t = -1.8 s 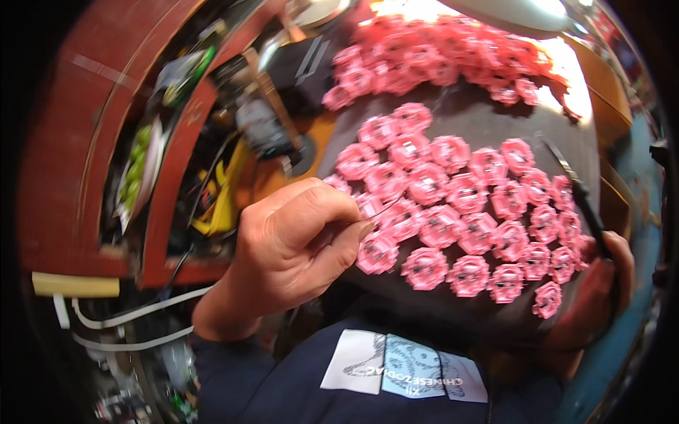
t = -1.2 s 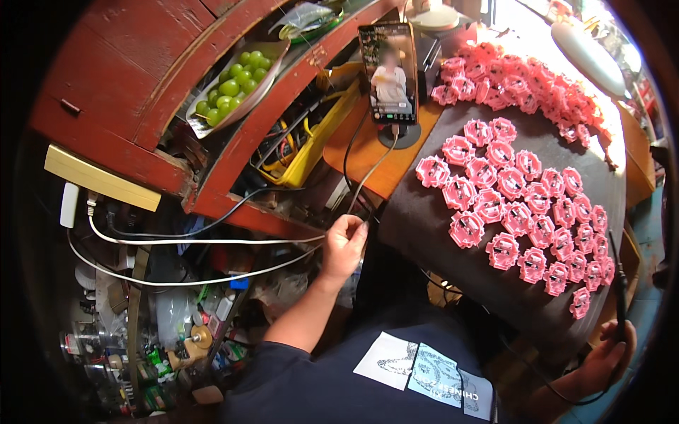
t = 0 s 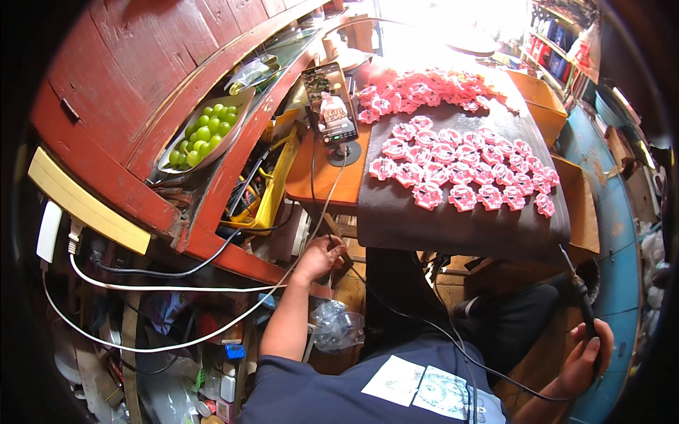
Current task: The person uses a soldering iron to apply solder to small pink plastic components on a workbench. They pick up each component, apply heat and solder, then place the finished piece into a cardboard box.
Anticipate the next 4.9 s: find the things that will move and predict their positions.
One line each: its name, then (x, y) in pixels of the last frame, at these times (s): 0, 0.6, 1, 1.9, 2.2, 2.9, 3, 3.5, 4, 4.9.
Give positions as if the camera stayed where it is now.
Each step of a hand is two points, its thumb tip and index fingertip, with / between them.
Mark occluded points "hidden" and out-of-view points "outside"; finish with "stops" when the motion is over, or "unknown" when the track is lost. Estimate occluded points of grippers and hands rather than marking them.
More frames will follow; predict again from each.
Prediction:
black soldering iron: (584, 302) (603, 281) (594, 226) (566, 194) (568, 194) (568, 196) (566, 194) (565, 192) (567, 199) (578, 245)
left hand: (347, 247)/(342, 247) (345, 271)/(327, 250) (523, 253)/(536, 232) (542, 232)/(544, 218) (537, 234)/(546, 215) (541, 228)/(549, 216) (542, 227)/(550, 213) (541, 229)/(549, 217) stops
right hand: (596, 338)/(599, 316) (604, 320)/(609, 300) (601, 262)/(607, 241) (551, 227)/(557, 216) (551, 225)/(558, 214) (550, 229)/(560, 213) (550, 230)/(559, 213) (549, 228)/(558, 211) (549, 230)/(559, 217) (585, 263)/(587, 250)

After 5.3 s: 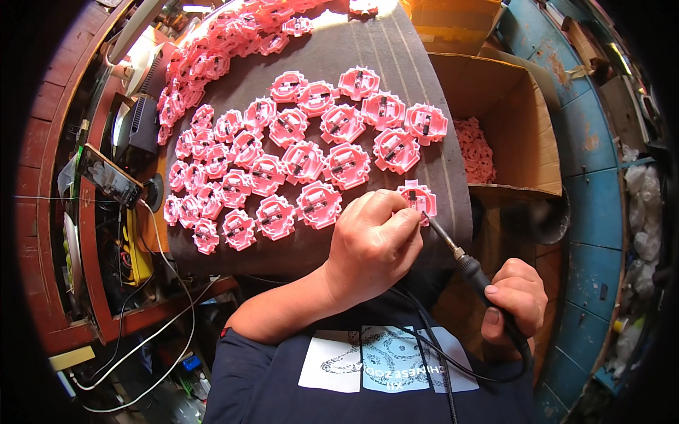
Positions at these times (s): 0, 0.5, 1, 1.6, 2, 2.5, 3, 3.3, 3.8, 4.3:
black soldering iron: (473, 271) (472, 271) (479, 268) (474, 188) (457, 168) (459, 164) (476, 161) (492, 162) (465, 174) (452, 181)
pink plastic component: (418, 201) (417, 201) (417, 202) (416, 202) (415, 203) (416, 203) (424, 199) (435, 194) (435, 178) (435, 178)
pink plastic component: (397, 149) (397, 149) (397, 149) (397, 149) (397, 149) (397, 149) (399, 146) (403, 156) (398, 211) (404, 213)
left hand: (412, 225)/(417, 216) (409, 226)/(417, 218) (408, 227)/(417, 217) (413, 228)/(412, 224) (412, 228)/(418, 217) (415, 228)/(419, 218) (395, 191)/(401, 173) (402, 189)/(403, 179) (380, 247)/(396, 229) (399, 248)/(398, 229)
right hand: (481, 306)/(487, 291) (480, 306)/(487, 292) (485, 305)/(495, 287) (448, 239)/(455, 226) (423, 234)/(439, 199) (420, 232)/(440, 197) (427, 225)/(454, 186) (436, 221)/(469, 182) (426, 233)/(447, 216) (424, 230)/(435, 221)

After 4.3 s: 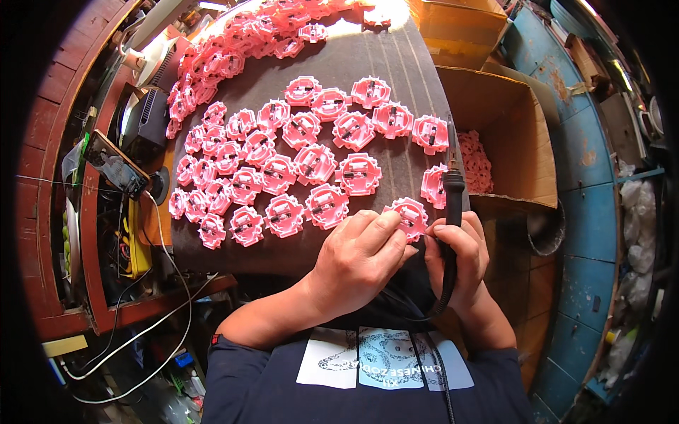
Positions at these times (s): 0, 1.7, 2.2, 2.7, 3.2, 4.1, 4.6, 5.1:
black soldering iron: (454, 189) (457, 211) (467, 263) (458, 275) stops
left hand: (401, 251)/(402, 232) (405, 231)/(407, 222) stops
right hand: (426, 234)/(438, 225) (430, 267)/(441, 247) (462, 313)/(474, 278) (461, 306)/(468, 290) (460, 303)/(466, 290) (461, 304)/(468, 289) stops

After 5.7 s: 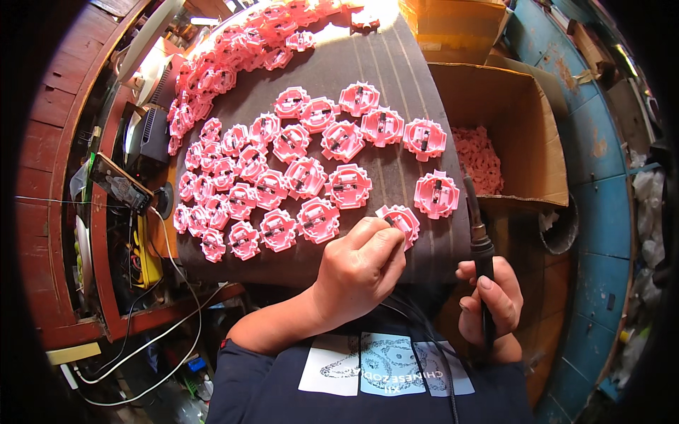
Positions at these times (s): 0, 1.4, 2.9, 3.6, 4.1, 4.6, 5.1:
black soldering iron: (483, 252) (485, 183) (466, 198) (477, 219) (457, 214) (465, 278) (455, 287)
pink plastic component: (400, 224) (437, 208) hidden hidden hidden hidden hidden
pink plastic component: (424, 139) (424, 139) (423, 215) (417, 216) stops
left hand: (397, 246)/(402, 235) (432, 232)/(442, 218) (410, 246)/(419, 225) (418, 235)/(425, 223) (413, 239)/(418, 227) stops
right hand: (453, 296)/(475, 280) (435, 237)/(463, 208) (438, 238)/(444, 228) (432, 248)/(447, 246) (423, 255)/(435, 245) (452, 317)/(466, 290) (450, 313)/(457, 300)

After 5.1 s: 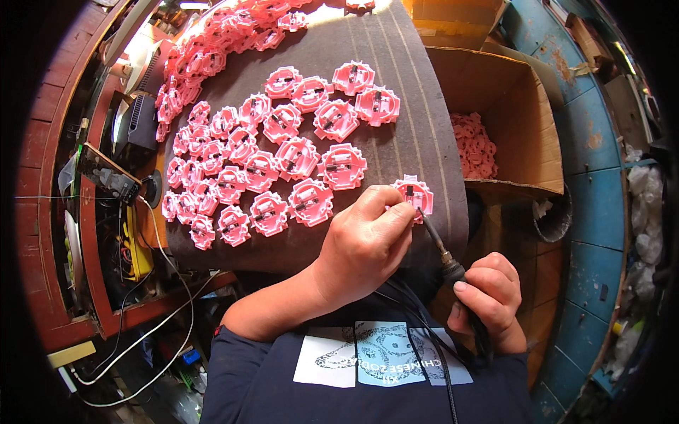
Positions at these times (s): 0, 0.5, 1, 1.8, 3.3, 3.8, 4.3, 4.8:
black soldering iron: (453, 272) (453, 272) (453, 273) (474, 184) (456, 168) (470, 173) (451, 171) (453, 167)
pink plastic component: (342, 166) (342, 166) (342, 166) (342, 166) (342, 166) (401, 189) (407, 196) (407, 193)
left hand: (406, 223)/(414, 211) (406, 223)/(415, 211) (406, 222)/(414, 210) (407, 223)/(415, 207) (383, 219)/(385, 196) (398, 218)/(398, 206) (406, 225)/(407, 210) (394, 216)/(410, 194)
right hand: (449, 299)/(456, 286) (446, 303)/(453, 287) (450, 299)/(454, 286) (424, 234)/(448, 204) (414, 224)/(435, 185) (428, 217)/(450, 193) (423, 214)/(431, 195) (420, 212)/(432, 188)

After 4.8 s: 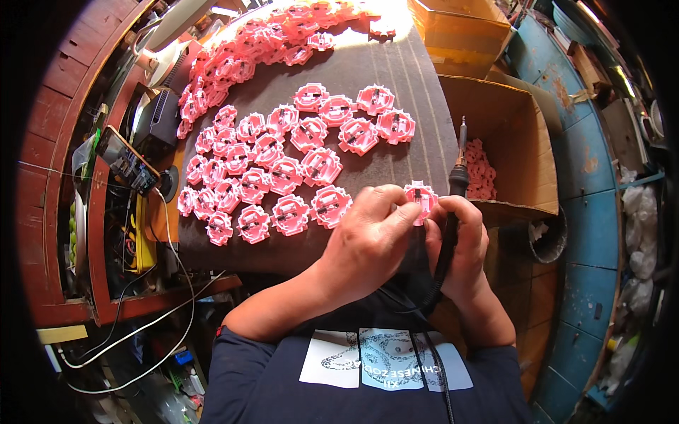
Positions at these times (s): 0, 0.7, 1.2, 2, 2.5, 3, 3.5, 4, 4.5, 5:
black soldering iron: (458, 182) (462, 183) (460, 182) (463, 208) (463, 209) (472, 203) (462, 227) (465, 231) (467, 211) (471, 263)
pink plastic component: (420, 201) (419, 200) (344, 41) (349, 72) stops
pink plastic component: (396, 126) (396, 126) (396, 126) (430, 205) (427, 207) stops
left hand: (404, 225)/(420, 205) (415, 230)/(421, 213) (351, 64)/(348, 66) (409, 238)/(431, 211) (410, 244)/(435, 221) (417, 238)/(431, 224) (421, 232)/(427, 223) stops
right hand: (427, 223)/(440, 200) (431, 220)/(445, 199) (421, 220)/(441, 203) (416, 234)/(439, 224) (428, 234)/(442, 226) (430, 233)/(451, 219) (423, 251)/(440, 247) (425, 249)/(440, 246) (429, 247)/(449, 231) (458, 293)/(472, 271)

